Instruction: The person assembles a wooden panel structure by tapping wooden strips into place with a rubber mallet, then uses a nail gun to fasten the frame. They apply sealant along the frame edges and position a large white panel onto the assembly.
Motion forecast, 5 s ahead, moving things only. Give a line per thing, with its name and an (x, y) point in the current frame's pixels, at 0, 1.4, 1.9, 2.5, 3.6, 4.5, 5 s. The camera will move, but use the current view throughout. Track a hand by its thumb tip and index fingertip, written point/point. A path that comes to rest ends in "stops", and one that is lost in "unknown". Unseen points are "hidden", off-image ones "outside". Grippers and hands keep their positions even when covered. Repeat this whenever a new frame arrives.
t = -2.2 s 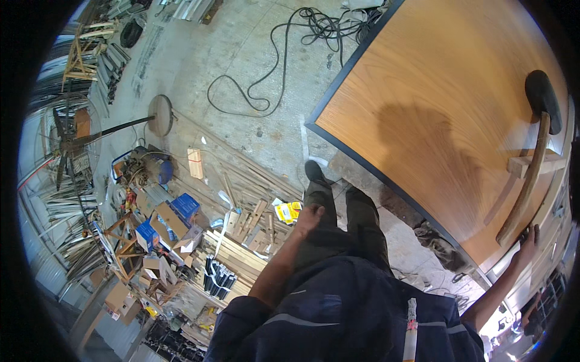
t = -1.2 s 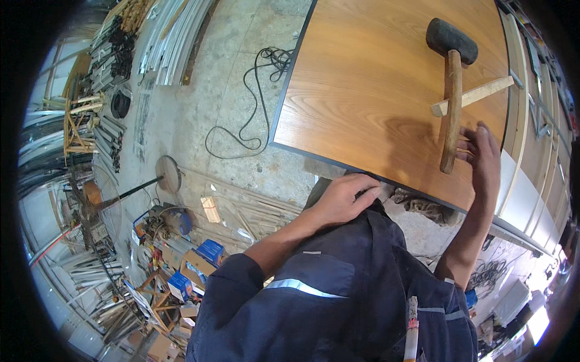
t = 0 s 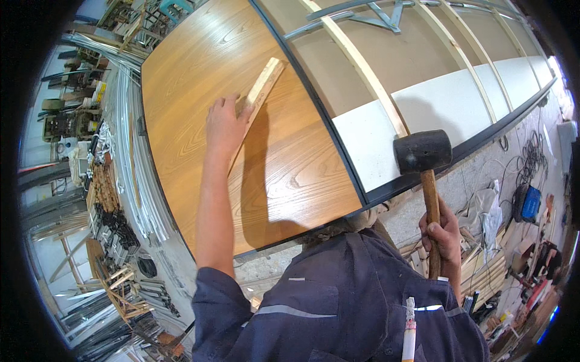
black rubber mallet with wooden handle: (429, 181) (458, 191) (430, 200) (413, 201) (420, 193) (408, 115) (350, 76)
short pale wooden block: (251, 107) (334, 130) (341, 138) (343, 140) (342, 137) (292, 49) (284, 36)
left hand: (249, 105)/(238, 98) (337, 147)/(364, 143) (355, 173)/(372, 155) (364, 158)/(367, 152) (367, 161)/(365, 154) (314, 62)/(310, 61) (301, 44)/(299, 44)
right hand: (429, 223)/(429, 190) (449, 228)/(453, 202) (424, 242)/(431, 210) (423, 237)/(424, 210) (426, 232)/(427, 205) (415, 158)/(417, 128) (365, 102)/(364, 79)

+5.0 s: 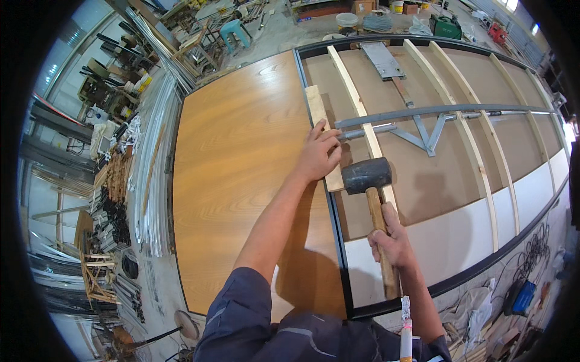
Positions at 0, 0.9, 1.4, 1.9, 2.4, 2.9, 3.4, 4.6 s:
black rubber mallet with wooden handle: (373, 201) (352, 71) (340, 68) (390, 90) (457, 197) (417, 240) (411, 260) (249, 246)
short pale wooden block: (324, 138) (313, 79) (311, 81) (311, 79) (267, 118) (237, 160) stops
left hand: (338, 150)/(336, 148) (323, 82)/(322, 81) (323, 83)/(323, 79) (325, 85)/(322, 79) (277, 123)/(277, 112) (342, 295)/(349, 286) (348, 294)/(350, 288) outside
right hand: (379, 234)/(386, 204) (343, 73)/(341, 71) (333, 69)/(332, 68) (381, 99)/(383, 86) (451, 232)/(462, 205) (415, 279)/(427, 249) (404, 307)/(416, 271) (214, 270)/(219, 259)

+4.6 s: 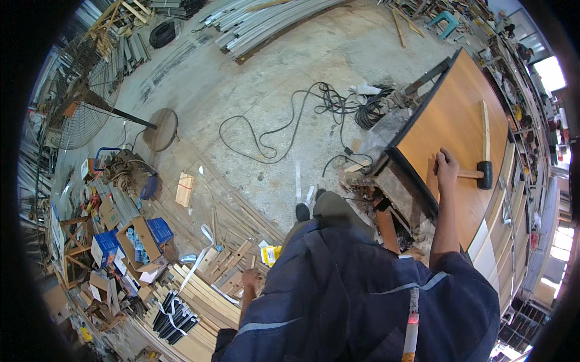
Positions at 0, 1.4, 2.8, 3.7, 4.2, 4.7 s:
left hand: (259, 266)/(258, 268) (249, 43)/(247, 48) (425, 14)/(422, 15) (477, 77)/(474, 76) (491, 110)/(488, 109) (511, 158)/(509, 156)
right hand: (441, 154)/(440, 150) (352, 99)/(349, 102) (442, 46)/(442, 50) (491, 101)/(489, 105) (508, 148)/(506, 151) (522, 207)/(520, 210)

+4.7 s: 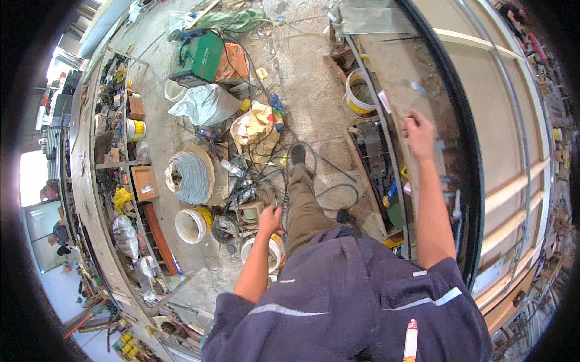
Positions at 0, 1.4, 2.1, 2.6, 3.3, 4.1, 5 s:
blue pneumatic nail gun: (275, 104) (309, 138) (351, 282) outside outside (445, 350) (446, 351)
thin beige air hose: hidden (285, 94) (372, 226) (365, 340) (418, 357) (443, 344) (442, 340)
left hand: (282, 208)/(281, 210) (302, 137)/(294, 139) (351, 312)/(347, 302) (387, 324)/(383, 317) (473, 321)/(480, 314) (467, 322)/(484, 315) (469, 322)/(486, 314)
right hand: (407, 120)/(406, 113) (366, 142)/(363, 142) (358, 307)/(363, 296) outside outside (453, 349)/(452, 347) (452, 348)/(452, 346)

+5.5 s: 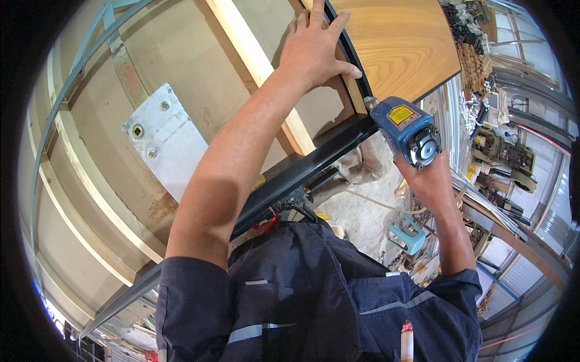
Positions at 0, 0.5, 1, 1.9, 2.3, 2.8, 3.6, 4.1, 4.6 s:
blue pneumatic nail gun: (406, 132) (388, 133) (402, 151) (392, 190) (391, 177) (384, 161) (380, 152) (387, 145) (406, 152)
thin beige air hose: (376, 202) (395, 206) (396, 214) (353, 181) (355, 171) hidden hidden hidden hidden
left hand: (352, 70)/(343, 10) (346, 73)/(341, 14) (344, 72)/(339, 15) (326, 53)/(305, 17) (324, 55)/(277, 42) (300, 63)/(249, 54) (281, 65)/(219, 68) (293, 62)/(241, 64) (329, 60)/(299, 43)
right hand: (398, 160)/(402, 143) (391, 163)/(396, 140) (394, 181)/(399, 163) (390, 190)/(390, 191) (388, 177)/(388, 179) (382, 162)/(381, 163) (378, 152)/(378, 154) (386, 143)/(385, 146) (408, 146)/(405, 147)

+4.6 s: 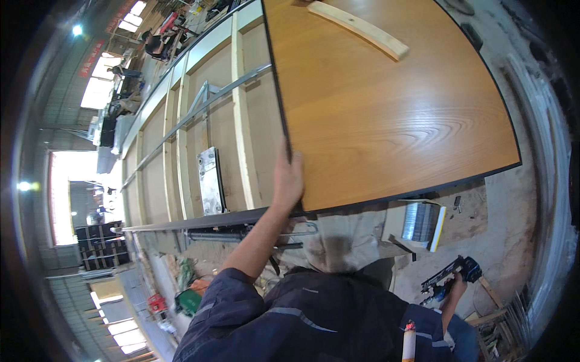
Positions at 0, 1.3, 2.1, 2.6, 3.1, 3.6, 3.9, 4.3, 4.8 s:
blue pneumatic nail gun: (453, 278) (306, 243) (312, 226) (313, 227) (270, 137) (271, 73) (273, 76) (267, 67) (256, 21)
thin beige air hose: hidden (276, 287) hidden hidden (244, 248) (270, 208) (269, 206) (269, 178) (297, 118)
left hand: (298, 152)/(285, 137) (319, 161)/(315, 165) (321, 167)/(317, 161) (299, 134)/(301, 136) (305, 137)/(310, 138) (314, 142)/(317, 142) (313, 141)/(315, 141) (315, 142)/(316, 144) (311, 143)/(311, 147)
right hand: (458, 272)/(456, 272) (295, 254)/(304, 242) (301, 237)/(312, 232) (301, 239)/(312, 245) (263, 149)/(276, 147) (268, 82)/(280, 85) (270, 86)/(282, 89) (263, 74)/(274, 75) (252, 28)/(259, 25)

